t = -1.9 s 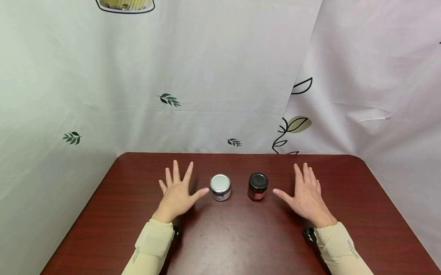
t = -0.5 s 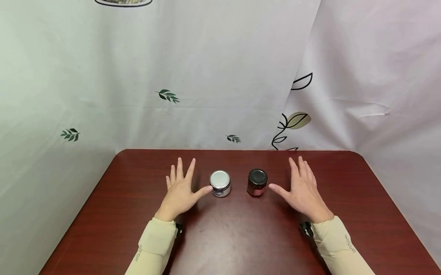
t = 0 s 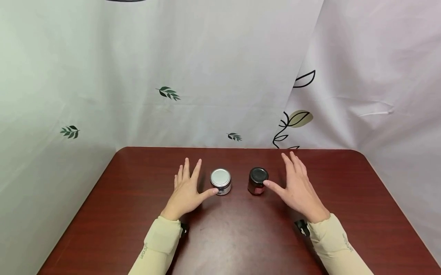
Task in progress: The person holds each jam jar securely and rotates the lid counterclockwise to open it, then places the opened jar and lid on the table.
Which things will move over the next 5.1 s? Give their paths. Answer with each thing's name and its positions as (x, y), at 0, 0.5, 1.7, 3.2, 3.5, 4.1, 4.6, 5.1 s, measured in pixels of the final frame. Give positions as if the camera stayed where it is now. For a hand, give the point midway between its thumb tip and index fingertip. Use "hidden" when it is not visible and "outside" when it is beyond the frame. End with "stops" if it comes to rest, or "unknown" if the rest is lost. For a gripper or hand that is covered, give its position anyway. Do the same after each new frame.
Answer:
right hand: (273, 169) (266, 167) (242, 172) (217, 178) stops

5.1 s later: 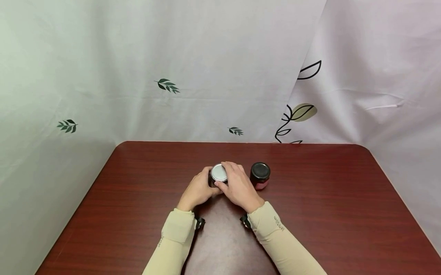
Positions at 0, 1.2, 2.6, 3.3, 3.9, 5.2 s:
glass jam jar with blue label: (218, 180) (217, 179) (213, 174) stops

